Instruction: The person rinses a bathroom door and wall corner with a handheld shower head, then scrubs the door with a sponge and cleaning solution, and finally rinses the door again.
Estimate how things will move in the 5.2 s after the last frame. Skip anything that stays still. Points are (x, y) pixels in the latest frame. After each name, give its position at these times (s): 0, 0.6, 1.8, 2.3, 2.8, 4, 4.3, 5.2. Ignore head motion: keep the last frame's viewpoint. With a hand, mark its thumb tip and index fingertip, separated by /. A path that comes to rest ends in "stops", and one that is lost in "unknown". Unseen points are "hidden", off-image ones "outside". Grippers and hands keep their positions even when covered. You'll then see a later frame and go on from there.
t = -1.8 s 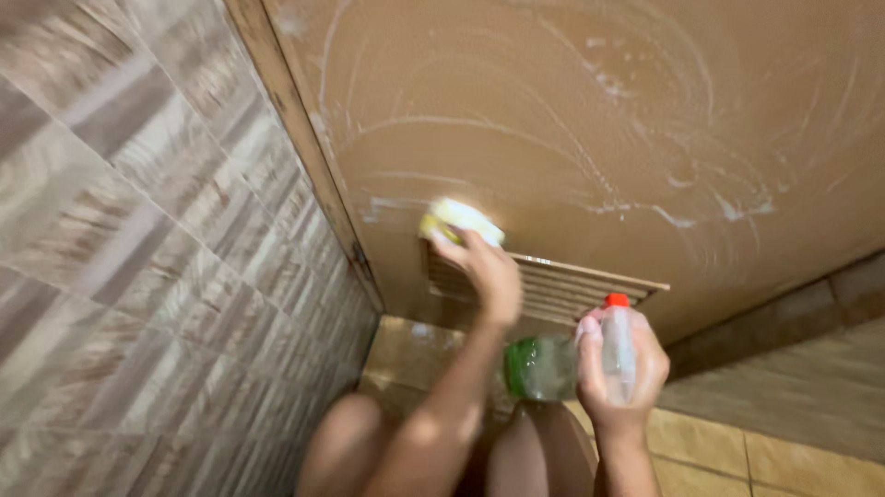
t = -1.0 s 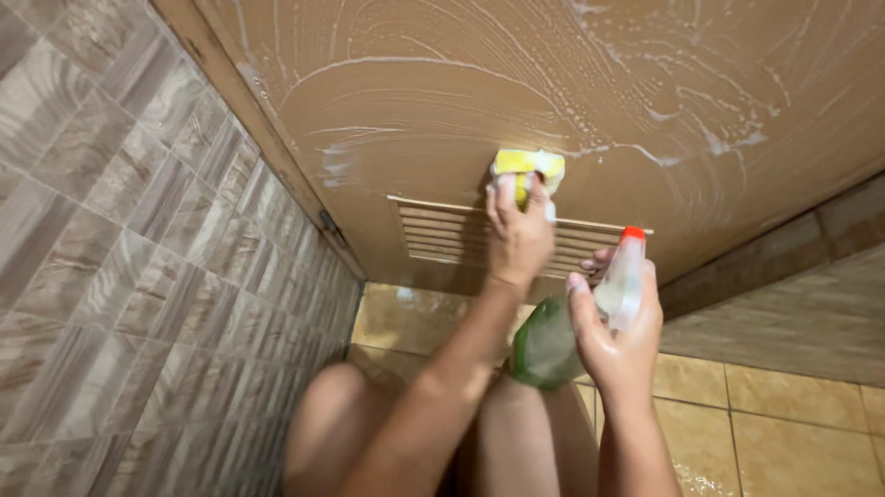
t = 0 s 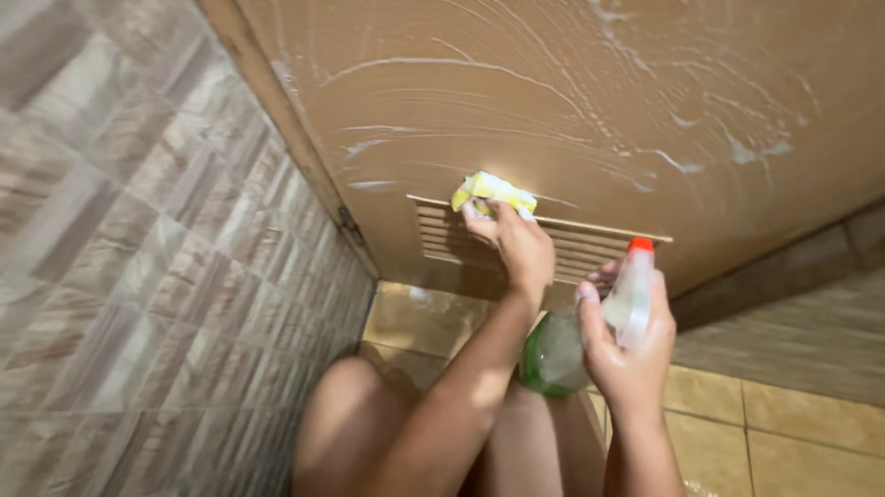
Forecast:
yellow sponge: (492, 196) (384, 173) (622, 181) (703, 150) (800, 158) (601, 196) (461, 192) (305, 227)
spray bottle with red nozzle: (586, 329) (592, 332) (589, 329) (589, 329) (589, 331) (610, 348) (550, 314) (434, 349)
left hand: (513, 217)/(485, 192) (423, 192)/(387, 178) (606, 208)/(634, 192) (664, 200)/(700, 173) (739, 204)/(784, 185) (585, 213)/(599, 192) (478, 215)/(441, 186) (331, 241)/(285, 228)
right hand: (585, 291)/(612, 262) (585, 299)/(609, 273) (632, 291)/(660, 267) (645, 301)/(674, 274) (656, 305)/(677, 282) (658, 304)/(653, 311) (559, 279)/(565, 280) (396, 317)/(399, 317)

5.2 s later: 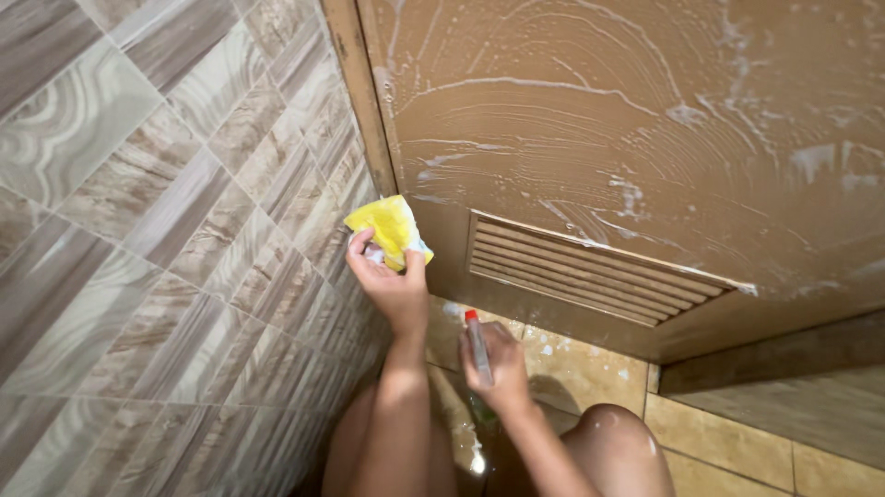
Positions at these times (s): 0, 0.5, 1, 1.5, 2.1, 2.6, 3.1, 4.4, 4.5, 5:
yellow sponge: (389, 229) (404, 235) (430, 243) (678, 215) (635, 237) (710, 325) (709, 339) (548, 247) (491, 240) (508, 248)
spray bottle with red nozzle: (480, 366) (459, 356) stops
left hand: (411, 247)/(370, 228) (423, 254)/(385, 230) (445, 261)/(411, 233) (501, 272)/(494, 250) (529, 274)/(525, 251) (583, 282)/(580, 238) (579, 273)/(566, 228) (463, 252)/(450, 203) (458, 254)/(445, 204) (446, 254)/(444, 212)
right hand: (464, 335)/(468, 335) (435, 349)/(453, 328) (489, 296)/(491, 275) (643, 225)/(675, 221) (623, 253)/(633, 237) (727, 322)/(763, 328) (710, 336)/(741, 343) (529, 252)/(552, 250) (502, 249)/(505, 237) (498, 275)/(477, 258)

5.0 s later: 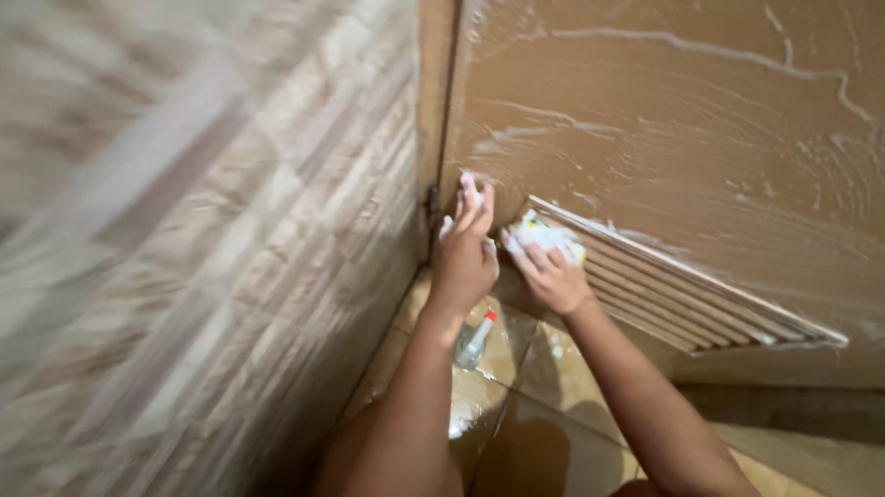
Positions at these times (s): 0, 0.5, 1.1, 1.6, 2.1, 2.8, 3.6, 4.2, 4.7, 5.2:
yellow sponge: (548, 240) (530, 151) (471, 228) (510, 207) (549, 233) (599, 279) (559, 275) (665, 325) (688, 343) (697, 333)
left hand: (481, 237)/(488, 188) (415, 218)/(437, 184) (412, 221)/(432, 188) (440, 225)/(452, 186) (504, 245)/(508, 185) (506, 247)/(523, 190) (516, 247)/(530, 190) (522, 247)/(537, 190) (540, 253)/(546, 191) (546, 265)/(545, 202)
right hand: (529, 269)/(510, 246) (495, 190)/(493, 174) (447, 253)/(436, 228) (501, 252)/(485, 230) (536, 280)/(521, 263) (589, 312)/(575, 292) (553, 310)/(541, 297) (656, 342)/(668, 329) (687, 340)/(698, 346) (702, 323)/(705, 325)

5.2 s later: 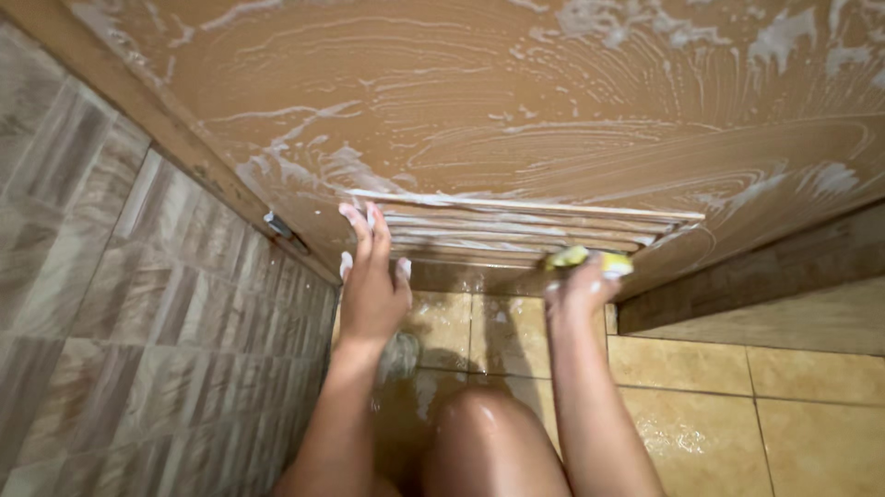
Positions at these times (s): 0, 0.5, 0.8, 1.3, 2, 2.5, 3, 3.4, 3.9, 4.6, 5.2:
yellow sponge: (592, 262) (643, 237) (733, 252) (706, 276) (636, 306) (583, 290) (585, 278) (516, 276) (512, 292) (494, 283) (444, 274)
left hand: (405, 263)/(372, 206) (406, 265)/(383, 207) (413, 266)/(382, 205) (411, 274)/(382, 213) (418, 268)/(393, 208) (409, 269)/(385, 210) (388, 275)/(373, 212) (408, 267)/(391, 212) (410, 268)/(394, 210) (399, 277)/(386, 216) (395, 362)/(391, 355)
right hand: (590, 252)/(598, 251) (608, 248)/(634, 240) (703, 266)/(755, 267) (679, 287)/(718, 281) (632, 296)/(648, 290) (599, 306)/(614, 303) (615, 267)/(592, 269) (566, 285)/(562, 276) (591, 294)/(596, 288) (494, 287)/(532, 286) (437, 298)/(429, 283)

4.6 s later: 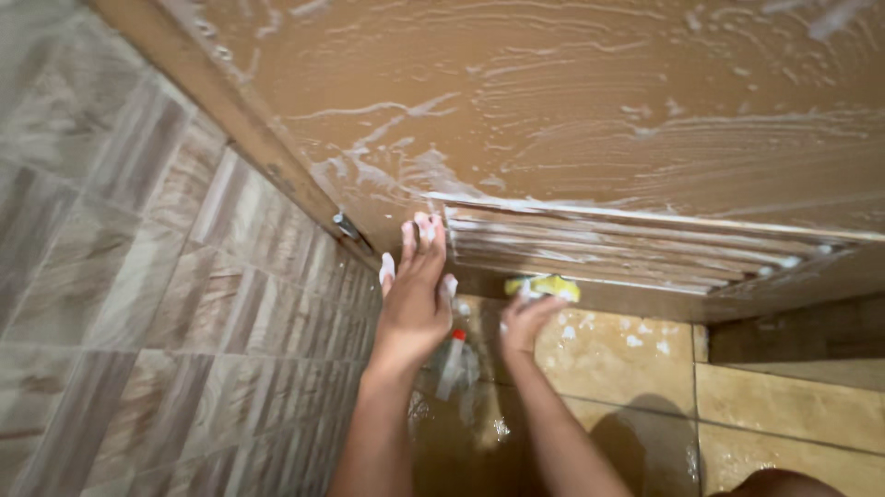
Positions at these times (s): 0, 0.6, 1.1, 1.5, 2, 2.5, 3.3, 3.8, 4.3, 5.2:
yellow sponge: (543, 289) (490, 275) (489, 271) (474, 280) (461, 315) (434, 322) (383, 245) (411, 286) (407, 282) (493, 301)
spray bottle with red nozzle: (455, 364) (448, 368) (444, 358) (440, 362) (408, 375) (389, 400) (354, 374) (360, 369) (366, 369) (370, 368)
left hand: (447, 279)/(437, 215) (435, 364)/(431, 357) (443, 362)/(428, 345) (414, 388)/(431, 350) (426, 365)/(410, 360) (390, 371)/(387, 373) (353, 353)/(345, 346) (363, 351)/(359, 346) (370, 350)/(365, 350) (376, 351)/(370, 345)
right hand: (543, 293)/(585, 294) (481, 299)/(473, 284) (492, 320)/(459, 300) (492, 310)/(465, 297) (485, 322)/(454, 304) (450, 333)/(418, 316) (388, 273)/(371, 256) (403, 298)/(390, 292) (410, 301)/(395, 290) (487, 321)/(469, 303)

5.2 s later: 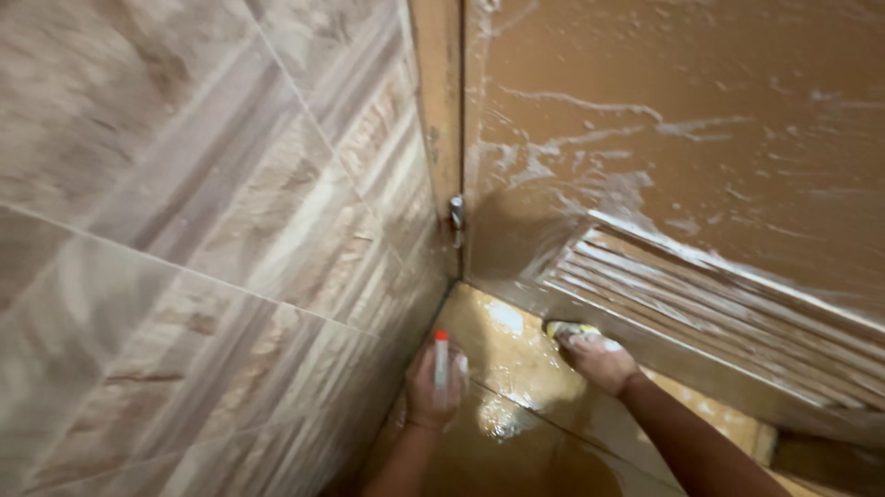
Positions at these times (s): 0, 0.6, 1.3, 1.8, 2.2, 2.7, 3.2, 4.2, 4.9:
yellow sponge: (571, 333) (716, 396) (717, 380) (512, 282) (532, 306) (577, 335) (798, 408) (820, 423) (812, 432)
spray bottle with red nozzle: (442, 370) (447, 374) (452, 374) (447, 370) (460, 363) (475, 370) (474, 366) (492, 381) (509, 380)
left hand: (459, 356)/(454, 348) (462, 356)/(456, 343) (463, 362)/(456, 341) (464, 359)/(455, 345) (474, 366)/(464, 343) (489, 366)/(487, 352) (484, 369)/(481, 351) (506, 372)/(494, 355) (514, 372)/(505, 358)
right hand: (558, 351)/(543, 325) (694, 399)/(668, 372) (716, 396)/(692, 367) (517, 313)/(498, 288) (524, 334)/(515, 324) (548, 329)/(559, 324) (647, 343)/(655, 340) (859, 434)/(863, 426) (835, 438)/(827, 423)

